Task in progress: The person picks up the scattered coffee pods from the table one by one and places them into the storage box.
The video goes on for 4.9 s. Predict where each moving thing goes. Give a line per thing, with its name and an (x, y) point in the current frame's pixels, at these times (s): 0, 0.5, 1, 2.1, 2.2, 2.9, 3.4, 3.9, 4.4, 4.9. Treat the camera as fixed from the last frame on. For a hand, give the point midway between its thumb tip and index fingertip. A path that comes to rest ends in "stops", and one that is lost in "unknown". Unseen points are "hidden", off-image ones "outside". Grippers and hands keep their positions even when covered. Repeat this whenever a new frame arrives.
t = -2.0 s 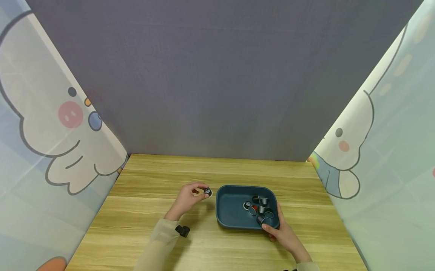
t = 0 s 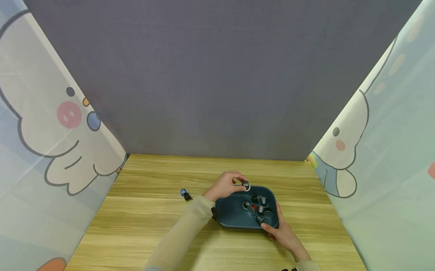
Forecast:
dark brown coffee pod: (246, 185) (251, 186) (251, 190) (250, 196) stops
left hand: (248, 188) (253, 189) (253, 192) (251, 199) (251, 200) (251, 199) (252, 197) (250, 193) (244, 188) (232, 185)

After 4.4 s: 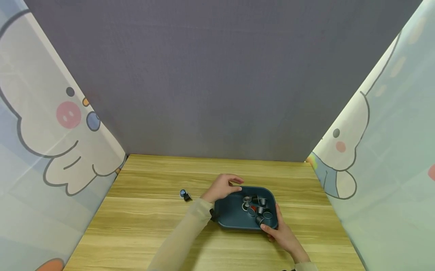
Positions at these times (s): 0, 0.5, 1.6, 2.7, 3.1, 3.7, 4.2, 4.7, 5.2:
black coffee pod: (187, 197) (187, 197) (187, 197) (189, 198) (193, 200) stops
left hand: (244, 189) (232, 186) (191, 191) (187, 201) (190, 204) (195, 205) (200, 206) (198, 207) (194, 207)

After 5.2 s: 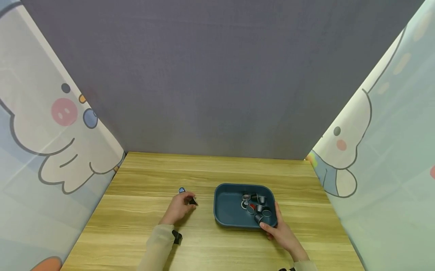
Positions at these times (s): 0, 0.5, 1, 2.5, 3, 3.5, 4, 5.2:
black coffee pod: (192, 202) (193, 201) (194, 198) (203, 191) (214, 190) (228, 189) (241, 187) (254, 205)
left hand: (193, 205) (193, 205) (193, 202) (202, 194) (214, 192) (229, 191) (243, 190) (255, 209)

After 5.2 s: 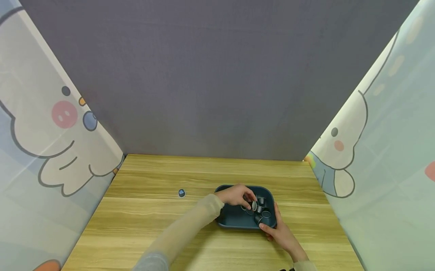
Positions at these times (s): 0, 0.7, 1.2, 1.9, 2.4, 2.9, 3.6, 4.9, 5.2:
black coffee pod: (253, 205) (255, 215) (252, 221) stops
left hand: (254, 210) (257, 219) (257, 222) (259, 214) (257, 208) (249, 203) (223, 195) (178, 194) (179, 194)

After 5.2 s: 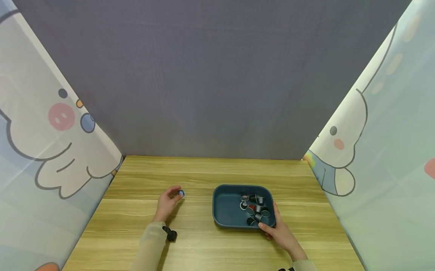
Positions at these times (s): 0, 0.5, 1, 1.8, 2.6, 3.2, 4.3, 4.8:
blue coffee pod: (181, 193) (182, 194) (182, 194) (182, 188) (201, 184) (223, 188) (243, 181) (247, 187)
left hand: (178, 195) (179, 196) (179, 196) (179, 190) (200, 185) (222, 189) (245, 183) (249, 188)

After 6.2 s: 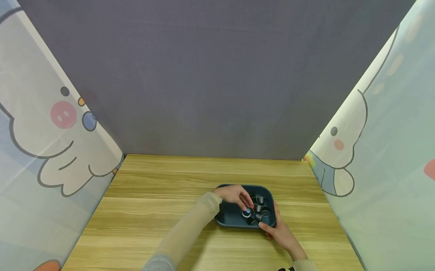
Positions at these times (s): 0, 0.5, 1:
left hand: (251, 213) (252, 210) (251, 204)

